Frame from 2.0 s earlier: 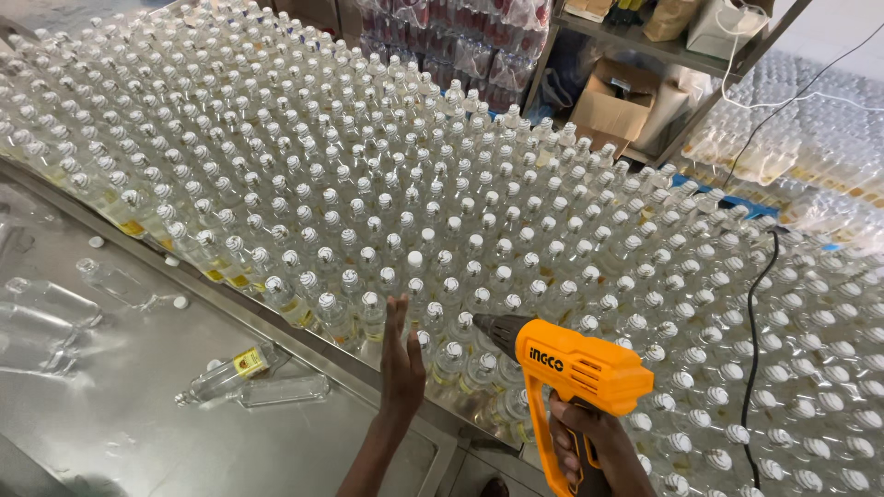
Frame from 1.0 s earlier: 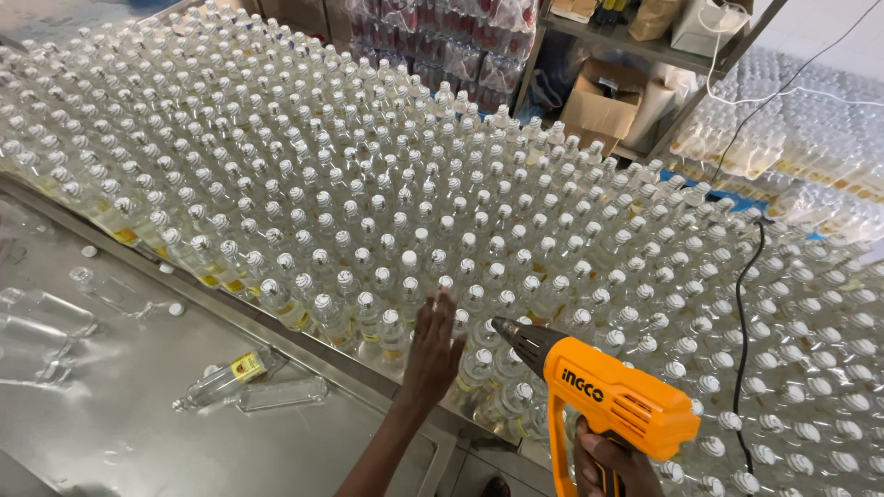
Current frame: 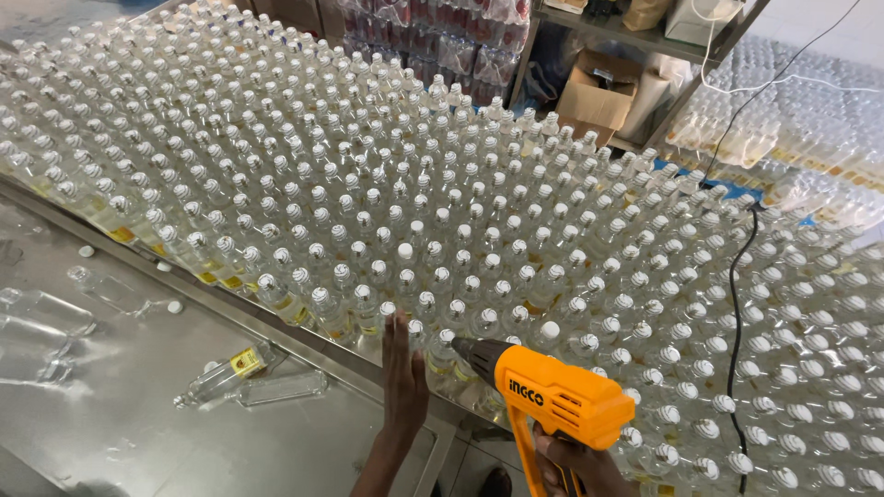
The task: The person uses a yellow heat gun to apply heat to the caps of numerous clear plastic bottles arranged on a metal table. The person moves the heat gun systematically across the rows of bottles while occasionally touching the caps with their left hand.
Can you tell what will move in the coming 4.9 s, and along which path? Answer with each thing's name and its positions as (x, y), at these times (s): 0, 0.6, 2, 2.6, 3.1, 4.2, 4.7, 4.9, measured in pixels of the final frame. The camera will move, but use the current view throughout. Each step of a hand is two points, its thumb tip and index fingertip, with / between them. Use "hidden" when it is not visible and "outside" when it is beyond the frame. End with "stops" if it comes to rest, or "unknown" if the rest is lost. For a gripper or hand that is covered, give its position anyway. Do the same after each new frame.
yellow heat gun: (551, 396) (597, 389) (600, 312) (606, 281) (652, 294) (608, 284) (586, 280) (579, 257)
left hand: (416, 353)/(401, 319) (439, 362)/(418, 334) (449, 280)/(439, 248) (480, 269)/(475, 238) (514, 278)/(492, 238) (485, 291)/(472, 254) (468, 248)/(445, 216) (463, 245)/(448, 219)
right hand: (540, 441)/(541, 438) (573, 431)/(568, 429) (576, 346)/(580, 358) (592, 313)/(590, 323) (629, 323)/(624, 327) (585, 313)/(578, 313) (563, 307)/(567, 319) (558, 283)/(558, 293)

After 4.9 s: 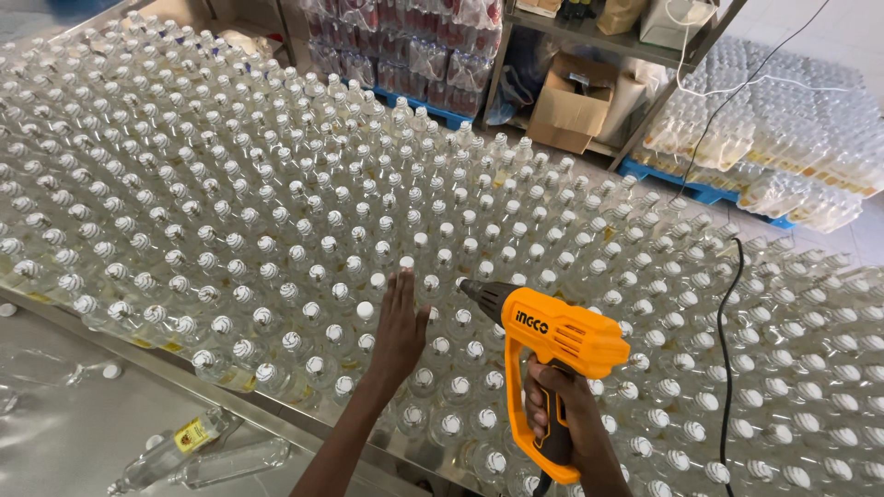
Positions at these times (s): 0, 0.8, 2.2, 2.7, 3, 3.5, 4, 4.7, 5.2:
yellow heat gun: (555, 334) (589, 345) (484, 281) (508, 294) (516, 300) (483, 284) (461, 302) (480, 312) (513, 311)
left hand: (427, 307)/(410, 274) (431, 286)/(412, 251) (345, 263)/(308, 237) (408, 282)/(393, 247) (400, 278)/(393, 244) (323, 261)/(304, 229) (343, 291)/(336, 259) (378, 290)/(368, 258) (387, 300)/(368, 265)
right hand: (532, 367)/(533, 376) (565, 378)/(561, 385) (468, 313)/(473, 326) (491, 327)/(490, 332) (497, 335)/(507, 350) (468, 318)/(470, 326) (449, 338)/(452, 345) (462, 347)/(466, 354) (494, 346)/(495, 350)

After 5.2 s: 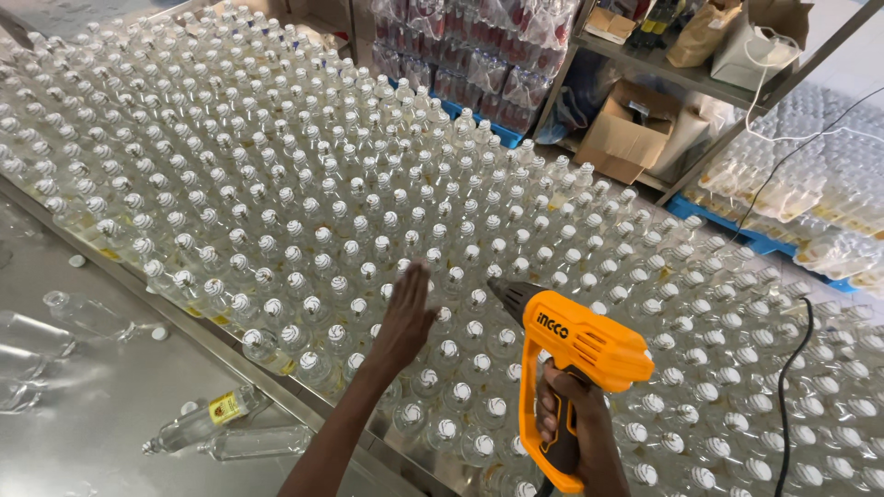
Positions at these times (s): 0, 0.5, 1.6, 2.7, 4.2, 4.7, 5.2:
yellow heat gun: (573, 341) (566, 291) (594, 304) (625, 301) (590, 316) (606, 331) (629, 334)
left hand: (438, 308)/(423, 271) (420, 264)/(398, 226) (454, 235)/(443, 202) (510, 261)/(507, 238) (472, 271)/(467, 231) (497, 280)/(488, 242) (481, 255)/(473, 220)
right hand: (550, 374)/(549, 378) (541, 318)/(544, 328) (571, 334)/(566, 338) (597, 327)/(595, 333) (567, 347)/(565, 350) (580, 358)/(581, 373) (603, 361)/(596, 364)

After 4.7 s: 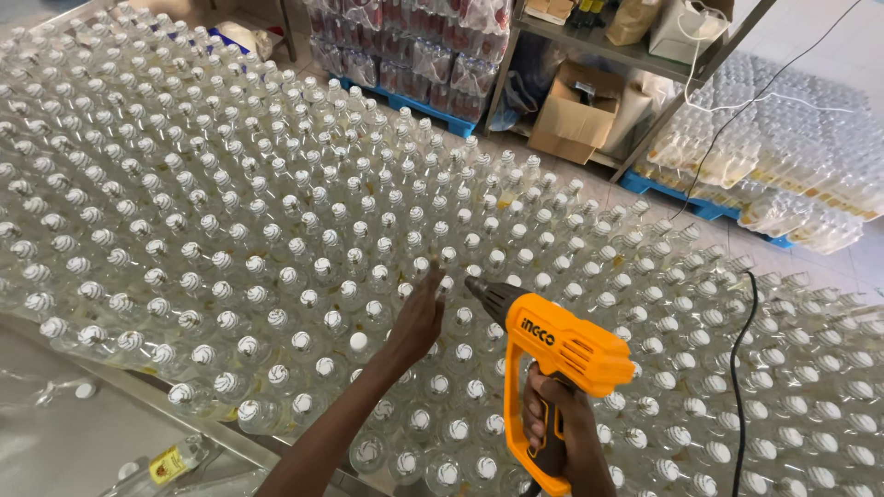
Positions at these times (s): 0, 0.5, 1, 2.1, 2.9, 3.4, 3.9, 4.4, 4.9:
yellow heat gun: (558, 345) (581, 346) (568, 320) (579, 334) (599, 358) (630, 389) (628, 399) (623, 372) (624, 341)
left hand: (446, 296)/(432, 257) (425, 273)/(410, 239) (449, 273)/(445, 237) (443, 258)/(421, 222) (461, 280)/(466, 252) (500, 317)/(496, 282) (496, 325)/(490, 285) (499, 319)/(497, 286) (493, 277)/(494, 247)
right hand: (534, 378)/(536, 392) (557, 378)/(551, 380) (546, 352)/(540, 354) (552, 363)/(550, 370) (572, 389)/(573, 403) (599, 420)/(591, 418) (600, 434)/(591, 430) (596, 402)/(587, 403) (596, 367)/(595, 377)

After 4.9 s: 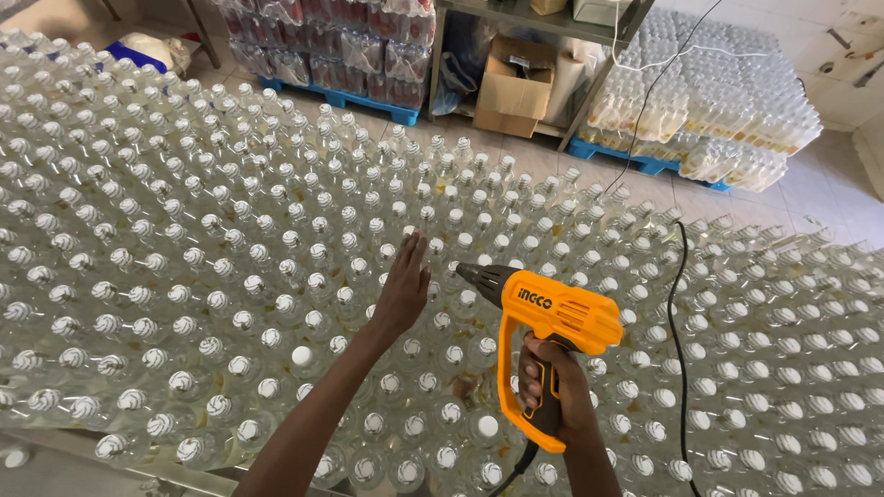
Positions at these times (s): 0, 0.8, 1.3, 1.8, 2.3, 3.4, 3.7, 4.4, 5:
yellow heat gun: (552, 312) (584, 343) (560, 327) (591, 376) (570, 361) (624, 401) (696, 442) (616, 348) (695, 400)
left hand: (428, 268)/(425, 237) (447, 263)/(422, 225) (432, 273)/(427, 237) (416, 267)/(401, 232) (447, 305)/(444, 265) (464, 304)/(458, 269) (468, 315)/(453, 273) (477, 282)/(466, 243) (480, 296)/(491, 275)
right hand: (529, 342)/(530, 352) (560, 375)/(554, 376) (537, 359)/(536, 369) (569, 411)/(562, 415) (543, 395)/(542, 396) (592, 438)/(585, 435) (657, 479)/(639, 465) (594, 381)/(587, 384) (665, 437)/(657, 434)

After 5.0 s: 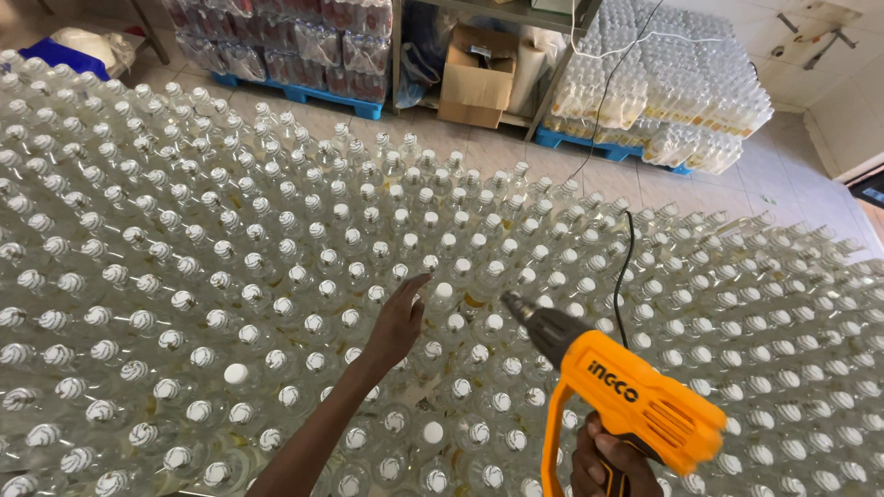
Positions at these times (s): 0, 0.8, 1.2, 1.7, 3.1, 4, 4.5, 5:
yellow heat gun: (627, 395) (591, 408) (622, 434) (569, 406) (631, 423) (655, 438) (600, 417) (591, 451)
left hand: (419, 299)/(431, 277) (462, 346)/(459, 311) (462, 339)/(442, 293) (434, 334)/(433, 299) (473, 342)/(468, 303) (513, 353)/(498, 304) (413, 346)/(417, 313) (451, 384)/(440, 340)
right hand: (599, 434)/(591, 432) (564, 442)/(558, 438) (592, 469)/(582, 465) (544, 438)/(538, 439) (602, 454)/(603, 469) (627, 475)/(616, 468) (587, 456)/(576, 456) (568, 489)/(564, 486)

